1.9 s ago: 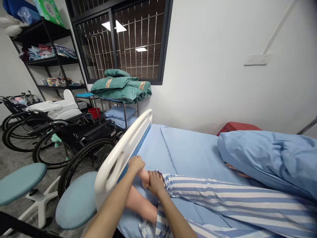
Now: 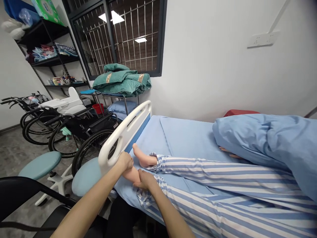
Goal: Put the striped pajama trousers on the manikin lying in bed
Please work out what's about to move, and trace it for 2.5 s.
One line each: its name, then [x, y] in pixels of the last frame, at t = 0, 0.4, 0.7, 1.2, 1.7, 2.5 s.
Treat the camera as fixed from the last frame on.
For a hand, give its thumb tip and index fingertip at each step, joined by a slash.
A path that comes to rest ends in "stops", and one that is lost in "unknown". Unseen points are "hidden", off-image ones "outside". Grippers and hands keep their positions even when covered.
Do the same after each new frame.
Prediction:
left hand: [134, 162]/[131, 164] [130, 158]/[128, 160] [126, 160]/[126, 161] [128, 163]/[125, 160] [132, 159]/[129, 160] [127, 160]/[127, 161]

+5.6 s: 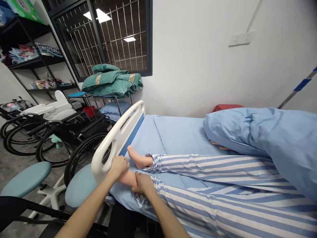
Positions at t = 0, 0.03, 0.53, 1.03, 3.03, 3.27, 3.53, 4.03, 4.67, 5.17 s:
left hand: [127, 162]/[124, 162] [127, 161]/[124, 161] [121, 164]/[121, 168] [124, 177]/[121, 181] [128, 158]/[128, 160] [136, 159]/[135, 160] [138, 157]/[137, 158] [136, 159]/[131, 163] [137, 156]/[136, 157] [136, 157]/[132, 158]
right hand: [134, 190]/[136, 178] [133, 190]/[136, 178] [133, 190]/[136, 179] [133, 190]/[136, 179] [138, 169]/[138, 156] [140, 168]/[140, 159] stops

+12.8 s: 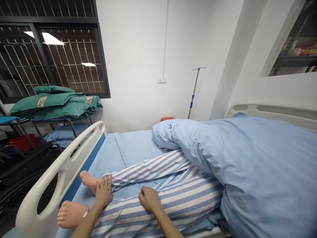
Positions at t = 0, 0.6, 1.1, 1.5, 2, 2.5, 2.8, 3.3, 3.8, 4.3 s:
left hand: [109, 193]/[112, 176] [113, 179]/[114, 179] [116, 172]/[117, 175] [116, 173]/[117, 173] [116, 162]/[117, 165] [120, 165]/[122, 168] [123, 166]/[124, 170] [128, 154]/[128, 158] [131, 158]/[132, 162] [134, 159]/[134, 164]
right hand: [142, 193]/[143, 194] [142, 193]/[142, 195] [139, 187]/[139, 192] [112, 167]/[115, 171] [118, 161]/[120, 167] [120, 161]/[123, 165] [126, 161]/[129, 165] [131, 155]/[133, 161] [132, 156]/[134, 160] [137, 155]/[140, 159]

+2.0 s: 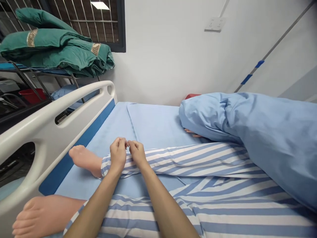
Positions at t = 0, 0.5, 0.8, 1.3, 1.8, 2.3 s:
left hand: [125, 142]/[126, 148] [130, 146]/[133, 151] [136, 148]/[136, 154] [147, 135]/[145, 141] [148, 140]/[150, 147] [153, 142]/[152, 149]
right hand: [129, 141]/[131, 151] [132, 142]/[135, 150] [142, 144]/[145, 150] [150, 137]/[152, 146] [152, 138]/[155, 145] [159, 138]/[163, 146]

